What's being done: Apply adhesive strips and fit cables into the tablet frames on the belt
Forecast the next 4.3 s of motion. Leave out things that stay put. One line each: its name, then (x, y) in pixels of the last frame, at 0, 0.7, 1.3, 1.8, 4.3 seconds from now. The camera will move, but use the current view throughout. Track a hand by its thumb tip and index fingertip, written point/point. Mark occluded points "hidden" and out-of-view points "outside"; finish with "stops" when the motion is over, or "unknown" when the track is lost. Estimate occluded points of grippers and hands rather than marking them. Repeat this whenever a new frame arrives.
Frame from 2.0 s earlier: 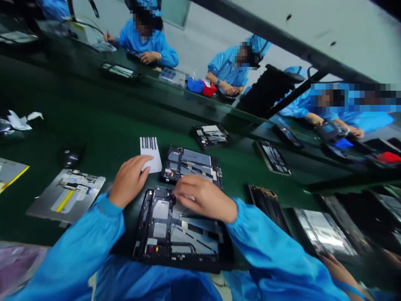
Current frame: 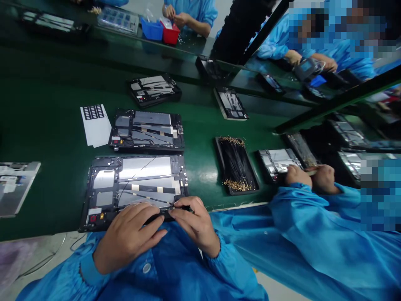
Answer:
tablet frame on black tray: (135, 191) (134, 191) (134, 191) (136, 190) (137, 132)
tablet frame on black tray: (155, 89) (155, 89) (155, 89) (155, 89) (139, 195)
right hand: (176, 214)/(169, 212) (176, 215)/(169, 211) (179, 220)/(171, 212) (180, 216)/(184, 195) (187, 200)/(185, 189)

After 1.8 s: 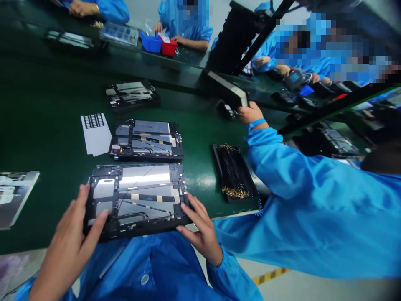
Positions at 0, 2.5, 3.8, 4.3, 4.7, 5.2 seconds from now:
tablet frame on black tray: (137, 199) (138, 142) stops
tablet frame on black tray: (132, 94) (142, 204) (120, 201) (136, 203) (143, 198) (144, 196)
right hand: (181, 225)/(185, 204) (188, 209)/(185, 198) (90, 128)/(87, 131) (140, 237)/(129, 239) (145, 238)/(131, 233) (145, 239)/(135, 231)

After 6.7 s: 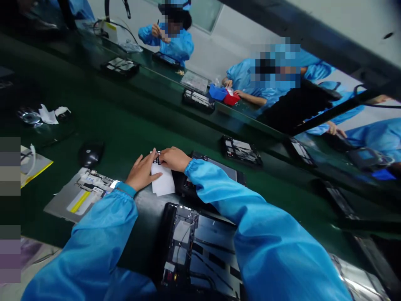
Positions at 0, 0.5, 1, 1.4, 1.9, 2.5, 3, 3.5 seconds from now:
tablet frame on black tray: (204, 255) (204, 255) (202, 245) (200, 242) (198, 241) (199, 243) (201, 243) (209, 247)
left hand: (160, 174)/(156, 149) (162, 171)/(159, 150) (184, 196)/(182, 175) outside outside outside outside/(245, 294) unknown
right hand: (163, 162)/(162, 166) (189, 168)/(185, 169) outside outside outside outside outside outside/(279, 287)

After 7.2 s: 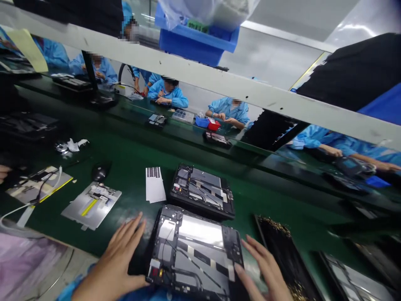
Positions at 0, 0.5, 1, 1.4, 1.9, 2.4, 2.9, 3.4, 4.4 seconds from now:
tablet frame on tray: (195, 253) (193, 240) stops
left hand: (149, 268)/(150, 222) (156, 185)/(156, 171) (157, 187)/(151, 169) (159, 183)/(155, 168) (161, 228)/(164, 222) (177, 294)/(180, 283) (181, 294)/(183, 280) stops

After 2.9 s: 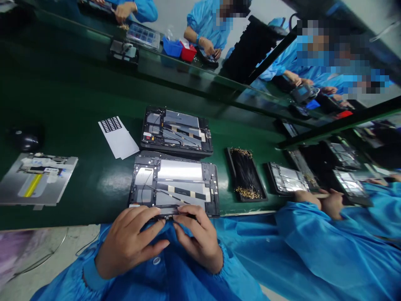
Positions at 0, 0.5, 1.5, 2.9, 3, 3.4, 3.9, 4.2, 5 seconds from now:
left hand: (163, 236)/(163, 224) (163, 236)/(162, 224) (162, 235)/(164, 224) (120, 145)/(107, 126) (120, 145)/(107, 125) (120, 139)/(110, 122) (132, 214)/(147, 189) (203, 253)/(198, 225) (212, 245)/(201, 218)
right hand: (178, 226)/(172, 219) (174, 226)/(170, 219) (177, 229)/(173, 219) (118, 130)/(119, 133) (117, 130)/(117, 131) (149, 141)/(152, 143) (214, 222)/(207, 218) (212, 222)/(203, 216) (212, 224)/(209, 218)

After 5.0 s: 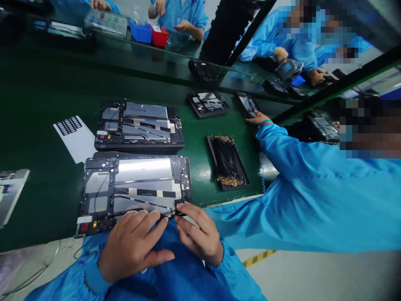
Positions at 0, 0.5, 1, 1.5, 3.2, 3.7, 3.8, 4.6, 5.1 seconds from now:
tablet frame on tray: (135, 191) (135, 191) (132, 192) (139, 149) (95, 87) stops
tablet frame on black tray: (207, 104) (207, 104) (207, 104) (207, 104) (168, 100) (173, 114) (158, 144) (149, 189) (149, 189)
left hand: (171, 254)/(166, 222) (171, 251)/(166, 222) (147, 234)/(145, 206) (78, 168)/(62, 136) (87, 102)/(97, 104) (105, 113)/(105, 105) (103, 135)/(96, 116) (71, 146)/(58, 127) (76, 148)/(60, 130)
right hand: (180, 226)/(173, 221) (177, 224)/(171, 221) (178, 225)/(177, 207) (179, 177)/(186, 152) (185, 93)/(187, 96) (196, 113)/(194, 116) (192, 142)/(191, 138) (81, 134)/(81, 139) (73, 139)/(71, 141)

